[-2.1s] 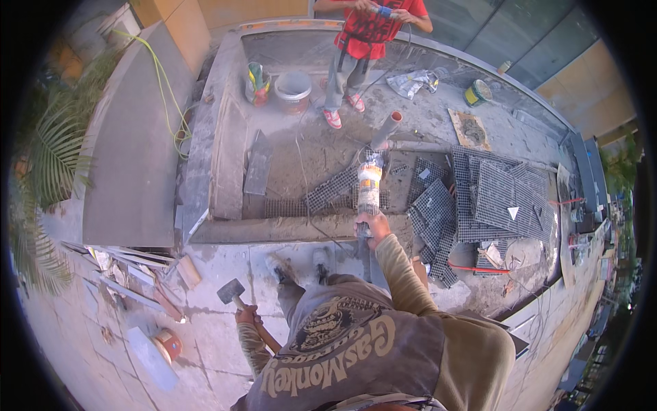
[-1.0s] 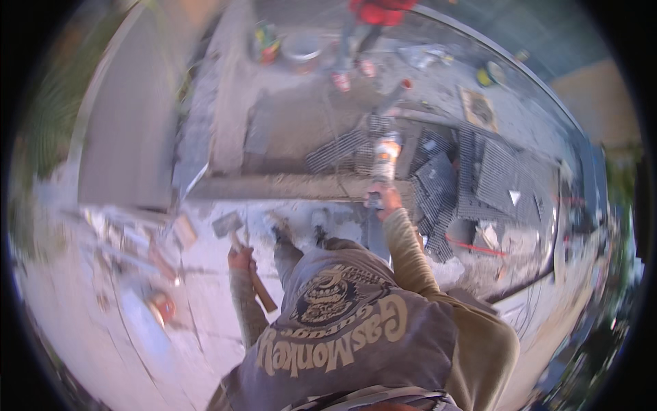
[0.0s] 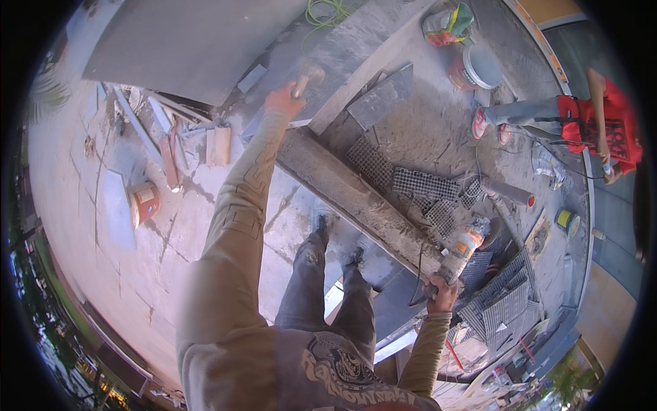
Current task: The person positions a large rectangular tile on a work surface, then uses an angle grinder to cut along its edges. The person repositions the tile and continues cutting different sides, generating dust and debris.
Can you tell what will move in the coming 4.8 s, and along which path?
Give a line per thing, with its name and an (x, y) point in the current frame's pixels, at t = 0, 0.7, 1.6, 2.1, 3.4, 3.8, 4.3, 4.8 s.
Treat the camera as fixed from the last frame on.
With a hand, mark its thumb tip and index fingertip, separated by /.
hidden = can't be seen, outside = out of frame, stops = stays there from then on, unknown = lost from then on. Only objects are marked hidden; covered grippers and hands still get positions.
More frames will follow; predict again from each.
orange and white angle grinder: (458, 257) (444, 229) (331, 252) (310, 221) (307, 206) (289, 200) (296, 196) (302, 202)
rubber mallet with wooden handle: (299, 90) (309, 67) (274, 123) (274, 123) (274, 123) (274, 123) hidden hidden
left hand: (304, 101)/(295, 84) (307, 79)/(304, 66) (328, 246)/(333, 237) (304, 212)/(310, 204) (301, 199)/(305, 188) (280, 191)/(288, 179) (288, 186)/(293, 176) (294, 193)/(300, 182)
right hand: (436, 277)/(440, 272) (426, 255)/(436, 244) (351, 279)/(355, 252) (331, 244)/(317, 224) (329, 227)/(315, 212) (313, 217)/(296, 203) (316, 217)/(302, 199) (323, 222)/(308, 206)

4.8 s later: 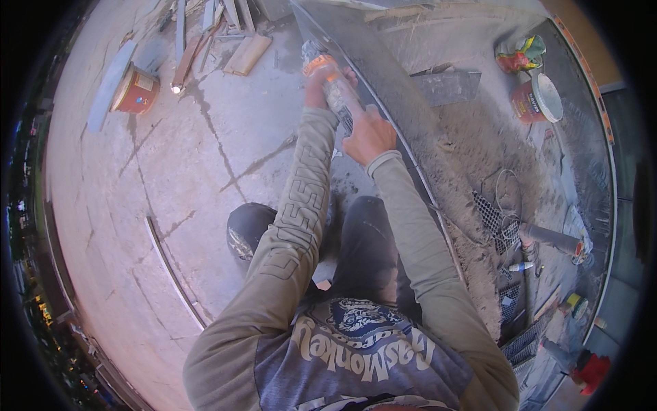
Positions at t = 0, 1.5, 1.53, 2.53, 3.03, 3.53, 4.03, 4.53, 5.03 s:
orange and white angle grinder: (333, 85) (347, 106) (347, 108) (360, 128) (361, 129) (368, 137) (373, 147) (381, 158) (377, 150)
left hand: (327, 68)/(340, 68) (343, 87)/(354, 87) (343, 88)/(354, 88) (356, 107)/(366, 106) (357, 108)/(367, 108) (365, 117)/(373, 116) (372, 128)/(378, 125) (378, 139)/(385, 135) (375, 131)/(383, 129)
right hand: (351, 133)/(343, 85) (364, 159)/(359, 107) (364, 160)/(360, 108) (380, 184)/(375, 132) (380, 184)/(374, 134) (386, 195)/(382, 144) (391, 205)/(388, 154) (397, 216)/(396, 168) (394, 208)/(393, 159)

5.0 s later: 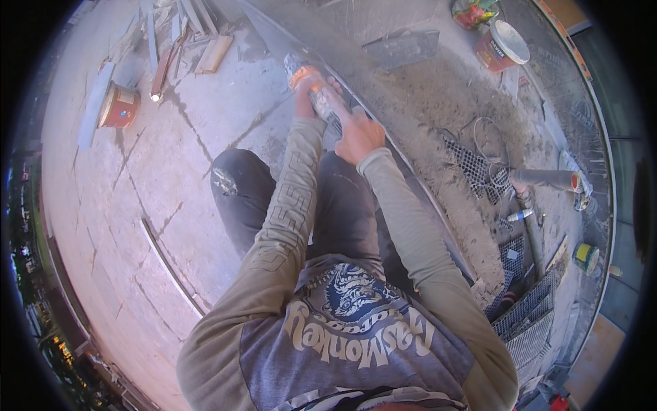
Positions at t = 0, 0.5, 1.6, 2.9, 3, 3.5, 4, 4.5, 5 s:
orange and white angle grinder: (318, 94) (333, 113) (337, 118) (359, 145) (359, 145) (354, 142) (363, 153) (368, 158) (371, 163)
left hand: (314, 79)/(324, 79) (328, 97)/(338, 96) (329, 99)/(340, 99) (352, 125)/(362, 123) (354, 128)/(361, 125) (349, 123)/(357, 120) (358, 134)/(366, 131) (363, 140)/(370, 135) (369, 146)/(375, 142)
right hand: (345, 142)/(331, 95) (357, 164)/(345, 116) (361, 167)/(347, 121) (380, 196)/(371, 148) (381, 199)/(373, 152) (377, 195)/(367, 149) (386, 205)/(377, 161) (388, 212)/(381, 165) (391, 218)/(387, 172)

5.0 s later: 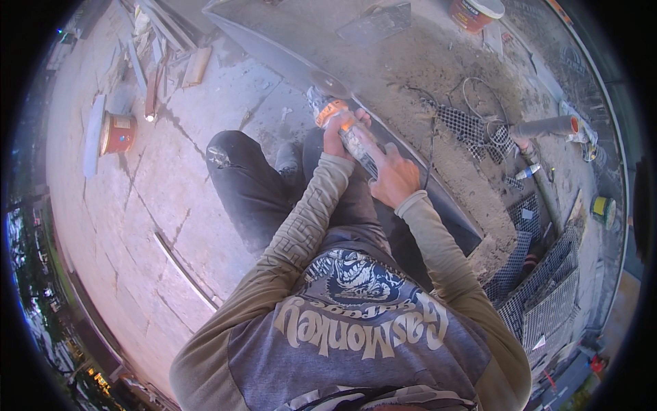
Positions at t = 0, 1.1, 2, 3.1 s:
orange and white angle grinder: (348, 130) (354, 134) (275, 32) (232, 18)
left hand: (343, 114)/(352, 111) (346, 116)/(359, 115) (273, 19)/(284, 19) (243, 7)/(258, 11)
right hand: (378, 181)/(363, 134) (383, 180)/(364, 134) (316, 53)/(299, 12) (306, 36)/outside

